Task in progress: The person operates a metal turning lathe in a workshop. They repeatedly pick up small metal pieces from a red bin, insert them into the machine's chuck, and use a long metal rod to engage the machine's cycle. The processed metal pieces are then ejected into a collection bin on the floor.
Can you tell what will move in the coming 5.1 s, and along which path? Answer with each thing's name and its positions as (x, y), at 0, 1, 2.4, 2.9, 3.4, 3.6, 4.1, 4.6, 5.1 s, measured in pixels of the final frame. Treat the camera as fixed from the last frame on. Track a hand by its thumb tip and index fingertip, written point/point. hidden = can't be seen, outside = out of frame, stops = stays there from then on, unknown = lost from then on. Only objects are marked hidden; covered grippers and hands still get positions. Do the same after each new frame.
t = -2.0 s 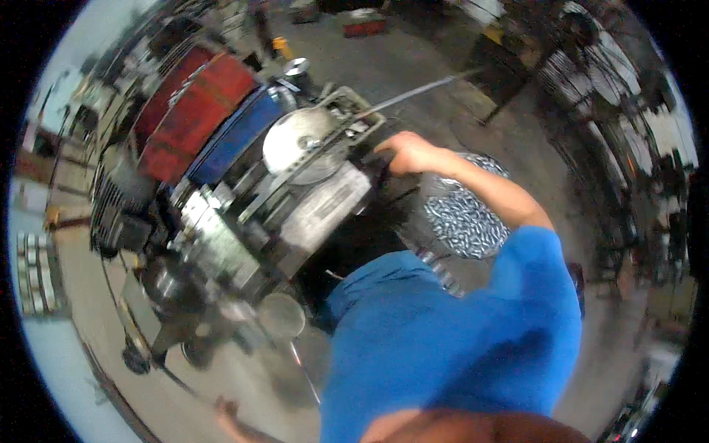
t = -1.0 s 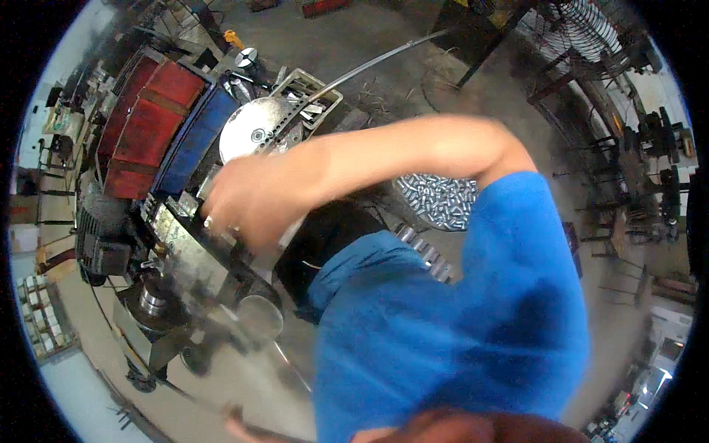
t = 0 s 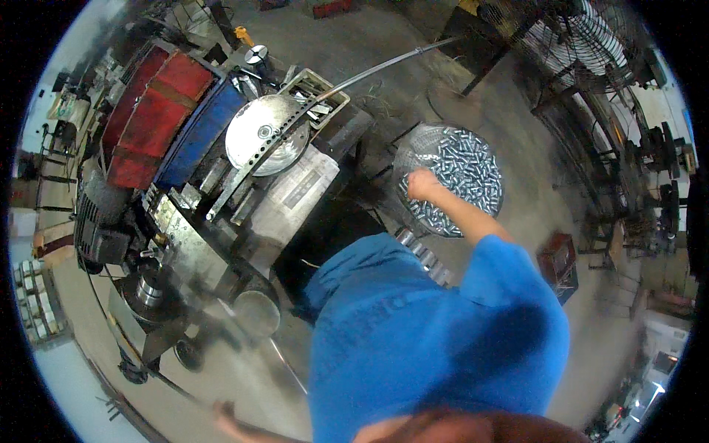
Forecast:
long bent metal clamping lever: (194, 399) (225, 430) (225, 430) (231, 415) (207, 426) (218, 424) stops
long steel feed lever on a large disc: (397, 59) (397, 59) (397, 59) (397, 59) (397, 59) (397, 59) (390, 61) (417, 126) (393, 171)
steel lathe tool carriage: (191, 241) (191, 241) (191, 241) (191, 241) (191, 241) (191, 241) (191, 241) (181, 261) (180, 257)
small shiny metal cylinder: (410, 183) (254, 263) (170, 243) (171, 243) (167, 248) (170, 260) stops
left hand: (216, 400)/(216, 398) (225, 294)/(241, 279) (228, 421)/(216, 421) (247, 413)/(244, 415) (216, 420)/(210, 420) (238, 357)/(232, 358) (237, 351)/(229, 347) (305, 358)/(295, 348) (302, 359)/(299, 348)
right hand: (412, 193)/(416, 187) (280, 298)/(247, 302) (172, 265)/(168, 258) (175, 267)/(171, 262) (175, 273)/(166, 270) (189, 259)/(169, 258) (355, 83)/(344, 67) (414, 135)/(413, 124) (402, 187)/(404, 173)

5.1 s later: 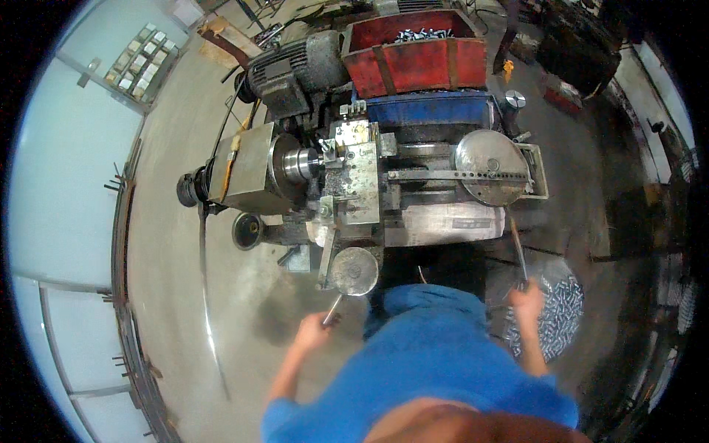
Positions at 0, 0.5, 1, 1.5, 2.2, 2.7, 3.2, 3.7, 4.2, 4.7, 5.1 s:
long bent metal clamping lever: (205, 297) (205, 297) (205, 297) (205, 297) (211, 293) (223, 293) (220, 285) (212, 275) (204, 276) (213, 281) (218, 303)
long steel feed lever on a large disc: (524, 275) (583, 204) stops
short steel lever on a small disc: (328, 319) (327, 324) (321, 332) stops
small shiny metal cylinder: (318, 163) (318, 163) (318, 163) (318, 163) (314, 158) (318, 159) (388, 38) (425, 40) hidden hidden hidden
small shiny metal cylinder: hidden hidden hidden hidden hidden hidden hidden hidden hidden (530, 277) (415, 251)
left hand: (329, 328)/(336, 318) (340, 328)/(343, 320) (290, 257)/(278, 252) (296, 260)/(288, 261) (207, 294)/(210, 301) (233, 298)/(230, 306) (231, 291)/(230, 292) (225, 289)/(227, 288) (223, 287)/(224, 288) (224, 290)/(214, 284) (398, 245)/(395, 215)
right hand: (518, 290)/(526, 282) (570, 202)/(580, 184) (510, 257)/(517, 240) (500, 235)/(501, 221) (324, 176)/(321, 166) (324, 176)/(324, 168) (396, 75)/(384, 45) (551, 254)/(555, 243) (527, 297)/(529, 296) (527, 288)/(528, 280) (430, 287)/(416, 261)

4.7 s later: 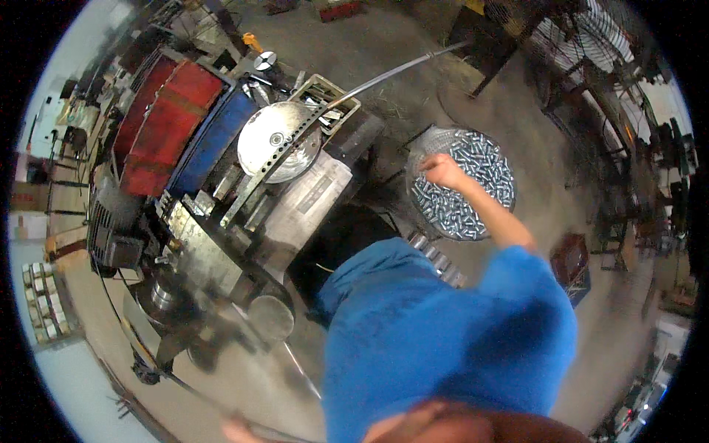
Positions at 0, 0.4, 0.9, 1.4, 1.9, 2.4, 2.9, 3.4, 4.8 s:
long bent metal clamping lever: (216, 406) (229, 419) (229, 419) (229, 419) (229, 419) (232, 416) (220, 425) hidden (230, 419)
long steel feed lever on a large disc: (402, 68) (402, 68) (402, 68) (402, 68) (402, 68) (402, 68) (402, 68) (402, 68) (393, 182)
steel lathe tool carriage: (204, 249) (204, 249) (204, 249) (204, 249) (204, 249) (204, 249) (204, 249) (204, 249) (190, 263)
small shiny metal cylinder: (423, 168) (264, 279) (234, 299) (208, 308) (172, 274) (173, 268) (174, 268) hidden (173, 269)
left hand: (228, 404)/(219, 407) (256, 280)/(235, 259) (230, 295)/(225, 269) (206, 312)/(203, 293) (255, 416)/(247, 417) (257, 402)/(256, 409) (235, 425)/(235, 425) (251, 335)/(242, 335) (312, 362)/(309, 351)
right hand: (429, 178)/(424, 172) (310, 286)/(275, 281) (278, 306)/(246, 298) (242, 301)/(222, 298) (193, 270)/(190, 262) (190, 268)/(186, 260) (192, 268)/(187, 260) (259, 214)/(245, 205) (414, 197)/(417, 182)

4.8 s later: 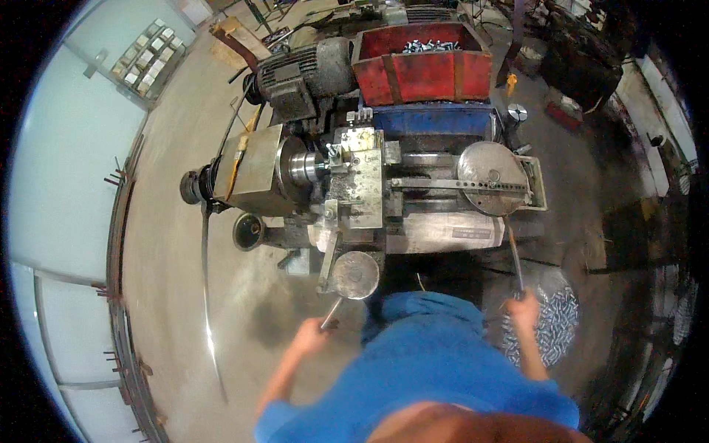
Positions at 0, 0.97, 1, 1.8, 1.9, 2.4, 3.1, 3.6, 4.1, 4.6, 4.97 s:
long bent metal clamping lever: (206, 299) (206, 299) (206, 299) (206, 299) (206, 295) (229, 287) (212, 281) (208, 268) (217, 280) (222, 301) (222, 301)
long steel feed lever on a large disc: (518, 277) (583, 216) stops
short steel lever on a small disc: (326, 322) (326, 337) stops
small shiny metal cylinder: hidden hidden hidden hidden hidden hidden hidden hidden (532, 287) (396, 222) (363, 229)
left hand: (331, 332)/(337, 324) (291, 261)/(281, 258) (294, 260)/(284, 259) (225, 257)/(218, 255) (207, 274)/(200, 274) (232, 290)/(227, 290) (228, 289)/(228, 285) (222, 275)/(223, 275) (230, 285)/(216, 276) (385, 223)/(400, 234) (359, 226)/(365, 246)
right hand: (515, 299)/(523, 291) (507, 274)/(514, 258) (507, 275)/(513, 260) (348, 182)/(341, 168) (334, 183)/(332, 172) (334, 170)/(336, 163) (494, 206)/(492, 184) (531, 303)/(532, 305) (531, 292)/(528, 287) (417, 255)/(397, 236) (394, 263)/(376, 245)

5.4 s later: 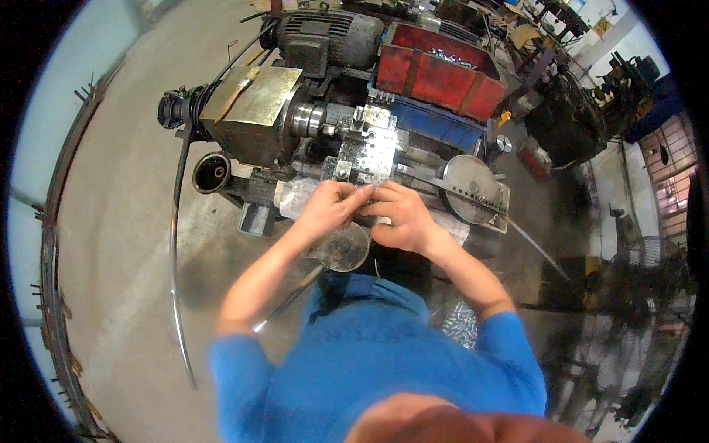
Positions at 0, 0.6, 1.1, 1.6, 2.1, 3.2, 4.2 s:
long bent metal clamping lever: (174, 238) (174, 238) (174, 238) (172, 241) (149, 228) stops
long steel feed lever on a large disc: (539, 248) (539, 248) (539, 248) (539, 248) (539, 248) (522, 276) (526, 256)
steel lathe tool carriage: (369, 150) (369, 150) (369, 150) (369, 150) (369, 150) (350, 159) (356, 156)
small shiny metal cylinder: (369, 197) (352, 194) (333, 125) stops
left hand: (367, 188)/(358, 208) (332, 194)/(336, 186) (171, 254)/(162, 243) (170, 257)/(164, 256) (161, 224)/(154, 219) (255, 256)/(253, 244) (296, 297)/(299, 291)
right hand: (378, 231)/(368, 213) (380, 207)/(359, 203) (338, 143)/(341, 136) (340, 147)/(337, 138) (360, 169)/(351, 150) (508, 273)/(515, 269) (517, 258)/(527, 249)

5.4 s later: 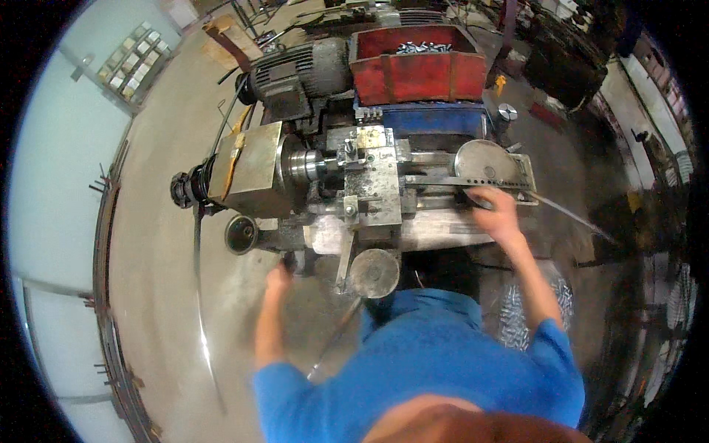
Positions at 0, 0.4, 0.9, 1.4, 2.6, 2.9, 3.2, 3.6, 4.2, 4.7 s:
long bent metal clamping lever: (198, 299) (199, 294) (221, 291) (214, 280) (211, 284) (224, 305) (224, 305) (224, 305) (220, 293) (228, 298)
small shiny metal cylinder: (331, 164) (326, 161) (344, 136) hidden hidden hidden hidden hidden hidden hidden
small shiny metal cylinder: hidden hidden hidden hidden (538, 263) (465, 232) (403, 229) (379, 236) (335, 157) (336, 159)
left hand: (290, 269)/(281, 264) (203, 294)/(193, 295) (232, 297)/(230, 298) (224, 286)/(222, 287) (219, 289)/(212, 284) (322, 243)/(320, 233) (396, 234)/(406, 242) (376, 232)/(379, 245) (221, 280)/(215, 270) (235, 316)/(231, 317)
right hand: (476, 213)/(472, 195) (335, 180)/(334, 173) (351, 155)/(356, 144) (496, 148)/(494, 122) (542, 280)/(538, 271) (480, 260)/(464, 245) (419, 261)/(405, 244) (402, 263)/(383, 250) (345, 172)/(346, 164) (344, 174)/(343, 167)

